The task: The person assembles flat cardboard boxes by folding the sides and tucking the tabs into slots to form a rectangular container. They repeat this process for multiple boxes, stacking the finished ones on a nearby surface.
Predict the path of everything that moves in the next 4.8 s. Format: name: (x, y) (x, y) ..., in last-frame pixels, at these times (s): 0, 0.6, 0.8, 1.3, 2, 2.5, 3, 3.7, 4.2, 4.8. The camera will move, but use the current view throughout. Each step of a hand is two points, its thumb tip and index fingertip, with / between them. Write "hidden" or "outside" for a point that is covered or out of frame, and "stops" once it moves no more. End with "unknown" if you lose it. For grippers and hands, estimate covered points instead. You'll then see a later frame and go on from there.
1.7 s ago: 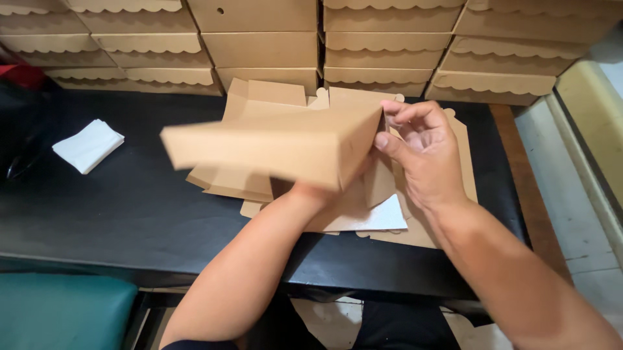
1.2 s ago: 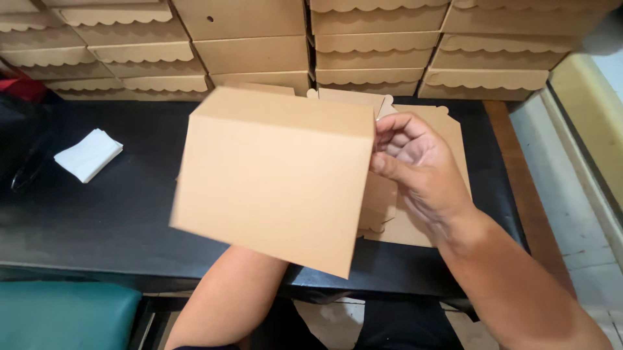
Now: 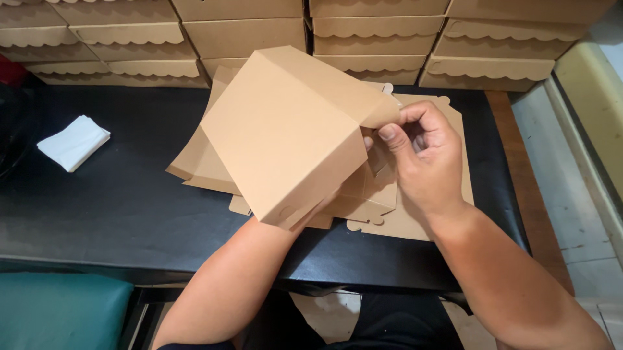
brown cardboard box with hinged lid: (302, 141) (303, 140) (306, 141) (305, 141) (306, 139) (302, 146) (294, 144) (320, 120) (302, 112) (301, 116)
left hand: (372, 144)/(369, 123) (374, 140)/(370, 115) (376, 143)/(371, 117) (377, 141)/(371, 114) (376, 147)/(371, 114) (372, 159)/(367, 123) (363, 172)/(355, 132) (376, 158)/(365, 129) (337, 123)/(338, 98) (347, 130)/(345, 101)
right hand: (382, 127)/(387, 124) (386, 132)/(389, 128) (389, 132)/(397, 127) (387, 133)/(395, 128) (388, 138)/(394, 135) (392, 130)/(401, 115) (380, 145)/(376, 121) (420, 121)/(429, 92) (364, 170)/(361, 139) (364, 162)/(372, 126)

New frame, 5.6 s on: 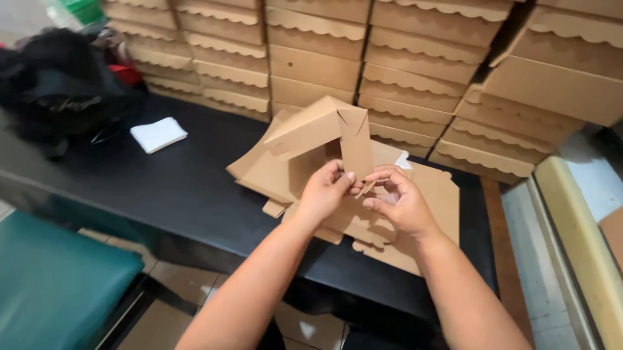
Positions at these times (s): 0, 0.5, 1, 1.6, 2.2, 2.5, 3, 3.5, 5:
brown cardboard box with hinged lid: (326, 146) (308, 155) (307, 154) (310, 155) (311, 156) (310, 159) (310, 163) (310, 167) (313, 154)
left hand: (352, 171)/(357, 169) (344, 186)/(348, 186) (342, 185)/(346, 189) (344, 187)/(348, 188) (344, 189)/(347, 189) (345, 189)/(348, 185) (348, 193)/(346, 181) (350, 193)/(351, 185) (339, 207)/(339, 202)
right hand: (368, 200)/(370, 180) (360, 187)/(366, 186) (361, 183)/(368, 185) (358, 185)/(365, 187) (357, 187)/(364, 189) (357, 188)/(365, 190) (361, 185)/(366, 186) (365, 184)/(367, 184) (365, 187)/(373, 157)

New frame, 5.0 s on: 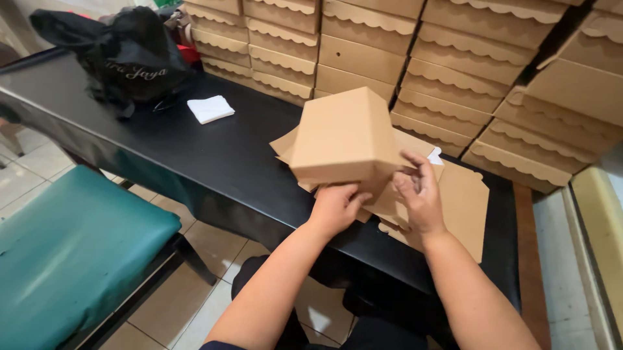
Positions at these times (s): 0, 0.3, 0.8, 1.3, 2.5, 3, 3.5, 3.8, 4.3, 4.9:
brown cardboard box with hinged lid: (349, 144) (350, 149) (349, 142) (359, 151) (408, 152) (394, 142) (398, 155) (397, 155) (423, 133) (423, 158)
left hand: (366, 197)/(366, 193) (360, 200)/(367, 193) (378, 188)/(380, 183) (383, 193)/(379, 191) (358, 147)/(382, 146) (346, 136)/(369, 135) (331, 136)/(366, 135) (337, 142)/(366, 138) (389, 123)/(381, 117) (395, 110)/(394, 104)
right hand: (395, 180)/(406, 154) (385, 182)/(394, 153) (389, 182)/(392, 168) (387, 194)/(395, 164) (470, 160)/(455, 144) (490, 156)/(483, 144) (468, 170)/(469, 149) (470, 170)/(469, 154) (461, 178)/(479, 148) (486, 173)/(468, 150)

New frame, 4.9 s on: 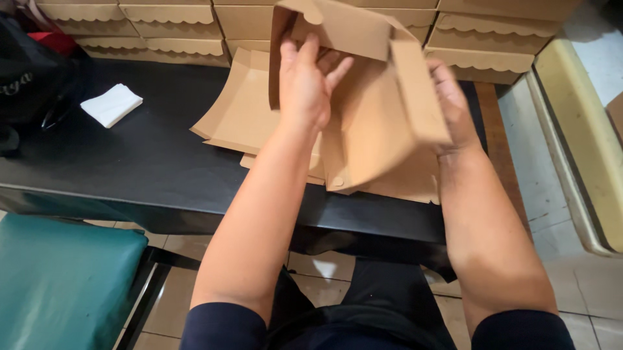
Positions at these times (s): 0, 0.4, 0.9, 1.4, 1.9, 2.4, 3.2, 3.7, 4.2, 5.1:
brown cardboard box with hinged lid: (362, 92) (371, 120) (373, 162) (362, 167) (318, 167) (325, 156) (320, 156) (327, 154) (349, 146) (383, 146)
left hand: (311, 39)/(310, 32) (368, 1)/(378, 1) (402, 217)/(400, 188) (385, 237)/(391, 223) (381, 196)/(382, 184) (339, 166)/(337, 143) (360, 168)/(365, 155) (372, 177)/(371, 162) (321, 161)/(332, 143) (387, 145)/(402, 139)
right hand: (438, 92)/(413, 65) (439, 121)/(444, 56) (426, 195)/(449, 170) (429, 194)/(426, 182) (395, 195)/(398, 163) (355, 209)/(381, 147) (361, 218)/(382, 146) (365, 212)/(390, 146) (376, 207)/(411, 140) (419, 197)/(404, 164)

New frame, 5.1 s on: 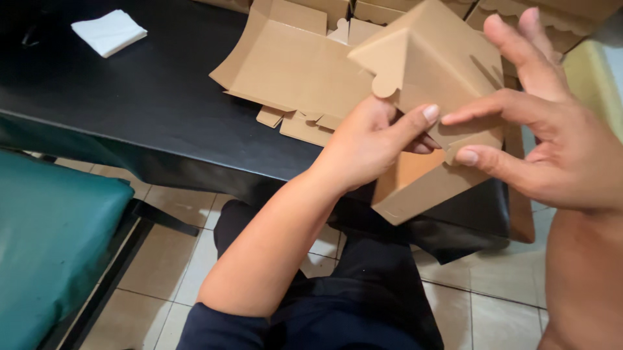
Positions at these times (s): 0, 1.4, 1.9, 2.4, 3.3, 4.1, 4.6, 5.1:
brown cardboard box with hinged lid: (428, 107) (408, 110) (403, 106) (399, 108) (399, 136) (400, 124) stops
left hand: (432, 106)/(443, 104) (444, 142)/(446, 116) (435, 145)/(436, 128) (440, 158)/(442, 135) (431, 193)/(429, 170) (447, 163)/(445, 155) (454, 164)/(446, 158) (456, 156)/(448, 151)
right hand: (462, 161)/(454, 125) (473, 135)/(481, 132) (473, 143)/(479, 137) (454, 152)/(476, 145) (462, 163)/(463, 134) (482, 167)/(493, 167) (481, 163)/(496, 164) (479, 156)/(484, 155)

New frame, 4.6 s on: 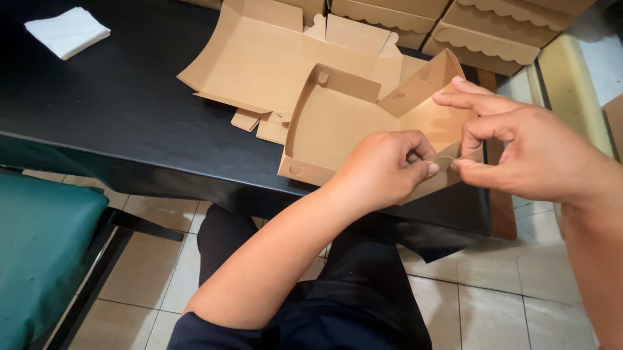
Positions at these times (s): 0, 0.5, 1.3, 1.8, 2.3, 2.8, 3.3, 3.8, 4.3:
brown cardboard box with hinged lid: (382, 128) (383, 124) (376, 106) (370, 100) stops
left hand: (436, 168)/(428, 162) (438, 160)/(431, 154) (422, 117)/(411, 119) (429, 134)/(421, 132) (422, 138)/(423, 130) (416, 136)/(413, 132) (421, 145)/(415, 142) stops
right hand: (464, 168)/(478, 168) (461, 161)/(466, 159) (440, 129)/(456, 103) (445, 125)/(458, 117) (448, 129)/(455, 126) (439, 134)/(447, 129) (444, 125)/(455, 127) (431, 128)/(447, 125) (432, 128)/(449, 129)

